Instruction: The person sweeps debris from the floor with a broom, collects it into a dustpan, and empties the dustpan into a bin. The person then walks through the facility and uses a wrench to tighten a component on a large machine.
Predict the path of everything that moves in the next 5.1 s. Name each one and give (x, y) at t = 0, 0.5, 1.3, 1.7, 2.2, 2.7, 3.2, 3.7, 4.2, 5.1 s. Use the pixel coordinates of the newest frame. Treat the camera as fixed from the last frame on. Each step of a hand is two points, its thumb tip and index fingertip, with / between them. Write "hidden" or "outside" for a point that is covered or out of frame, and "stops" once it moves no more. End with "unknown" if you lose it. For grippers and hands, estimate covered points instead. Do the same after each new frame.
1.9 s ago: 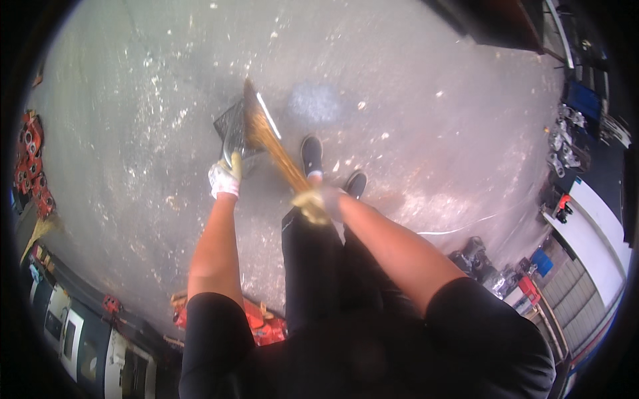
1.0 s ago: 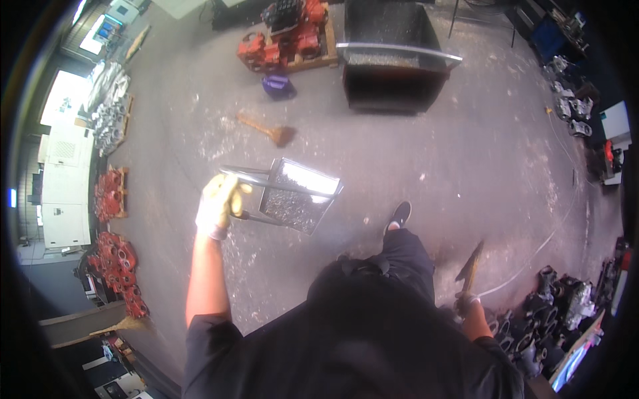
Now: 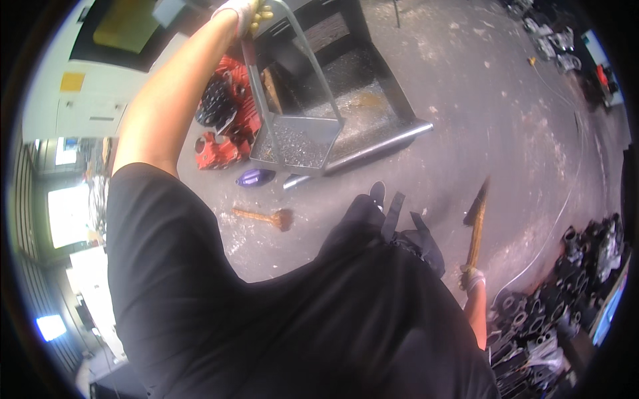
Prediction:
long-handled metal dustpan: (294, 140) (280, 132) (291, 135) (289, 95) (457, 58) (585, 161) (526, 129) (517, 116) (555, 114) (605, 93)
short wooden-handled broom: (478, 224) (478, 228) (468, 241) (452, 267) (441, 279) (457, 296) (423, 302) (488, 261) (562, 207) (559, 220)
left hand: outside/(267, 3) (269, 4)/(274, 16) (255, 23)/(257, 26) (133, 36)/(149, 37) unknown
right hand: (462, 268)/(463, 273) (458, 267)/(458, 271) (454, 292)/(455, 298) (443, 316)/(441, 319) (436, 317)/(437, 321) (452, 323)/(449, 327) (437, 318)/(436, 322) (520, 274)/(519, 277) (585, 225)/(583, 229) (595, 209)/(597, 212)

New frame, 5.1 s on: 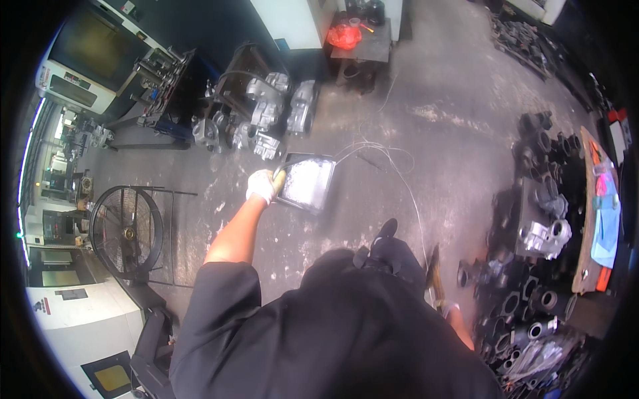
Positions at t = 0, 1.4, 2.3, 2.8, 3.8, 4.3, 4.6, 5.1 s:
long-handled metal dustpan: (305, 183) (337, 77) hidden hidden hidden hidden (208, 387) hidden
short wooden-handled broom: (435, 281) (352, 87) (352, 87) (352, 87) (352, 87) (352, 87) (352, 87) hidden
left hand: (285, 173)/(275, 181) (329, 86)/(326, 84) (446, 167)/(441, 157) (471, 345)/(465, 339) outside outside (442, 394)/(447, 379) outside
right hand: (434, 303)/(438, 306) (385, 94)/(385, 106) (391, 330)/(387, 326) (446, 368)/(459, 350) outside (298, 398)/(299, 397) (144, 370)/(136, 372) (139, 386)/(131, 387)

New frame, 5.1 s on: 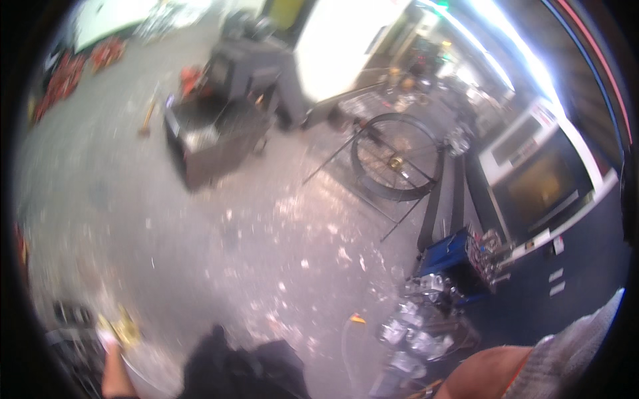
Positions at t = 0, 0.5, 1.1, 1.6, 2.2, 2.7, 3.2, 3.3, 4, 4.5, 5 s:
left hand: (115, 310)/(128, 319) (157, 243)/(156, 253) (226, 134)/(227, 150) (301, 80)/(301, 90) (352, 76)/(351, 83) (361, 91)/(356, 97) (388, 87)/(385, 89) (392, 88)/(390, 91) (437, 107)/(437, 108) (460, 120)/(460, 121) (468, 122)/(468, 122)
right hand: (485, 313)/(496, 293) (463, 208)/(469, 187) (417, 78)/(419, 63) (363, 103)/(364, 103) (365, 92)/(359, 92) (377, 92)/(376, 91) (387, 88)/(387, 90) (391, 90)/(392, 92) (437, 112)/(436, 111) (458, 114)/(457, 114) (470, 118)/(466, 119)

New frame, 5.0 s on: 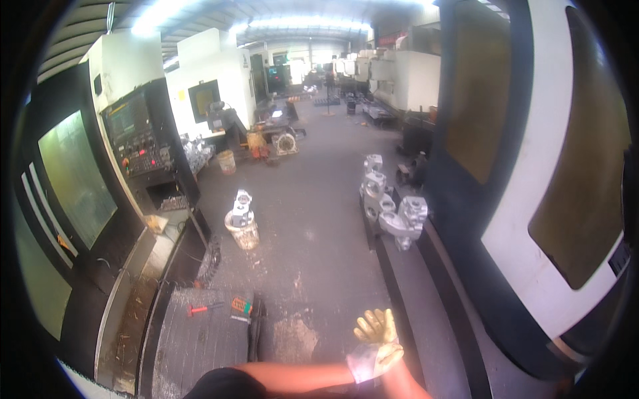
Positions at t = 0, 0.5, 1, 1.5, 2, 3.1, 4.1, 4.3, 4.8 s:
left hand: (396, 355)/(397, 350) (343, 255)/(344, 250) (315, 182)/(314, 180) (262, 212)/(258, 220) (283, 159)/(281, 162) (300, 121)/(298, 124) (303, 111)/(301, 113) (307, 98)/(305, 99) (305, 107)/(304, 109)
right hand: (393, 317)/(379, 310) (365, 236)/(360, 244) (392, 262)/(392, 268) (358, 181)/(359, 181) (355, 177)/(357, 180) (347, 141)/(347, 144) (336, 112)/(338, 114) (333, 110)/(334, 112) (328, 102)/(328, 103)

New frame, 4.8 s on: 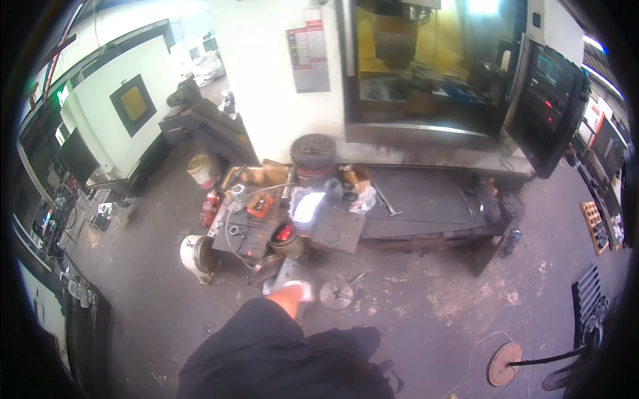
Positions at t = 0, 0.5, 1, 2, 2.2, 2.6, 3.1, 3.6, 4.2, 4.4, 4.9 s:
left hand: (307, 300)/(304, 296) (440, 269)/(432, 266) (509, 241)/(502, 238) (575, 203)/(574, 203) (573, 202)/(570, 200) (578, 201)/(575, 202) (598, 195)/(597, 194) (588, 194)/(585, 192) (598, 198)/(596, 198) (604, 200)/(603, 200) (606, 205)/(604, 204)
right hand: (452, 393)/(452, 392) outside (507, 357)/(503, 359) (560, 307)/(557, 310) (582, 275)/(579, 283) (598, 246)/(596, 253) (586, 254)/(583, 258) (609, 240)/(608, 242) (603, 251)/(601, 250) (608, 246)/(606, 248) (613, 254)/(613, 258)

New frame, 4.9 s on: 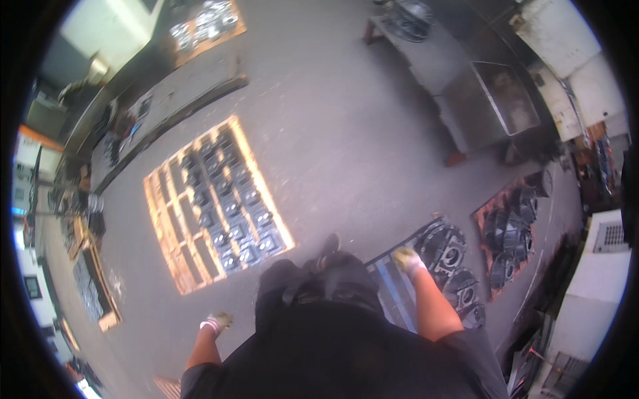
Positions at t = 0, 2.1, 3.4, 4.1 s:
left hand: (227, 319)/(226, 321) outside outside outside
right hand: (392, 258)/(395, 251) (330, 7)/(329, 13) outside outside

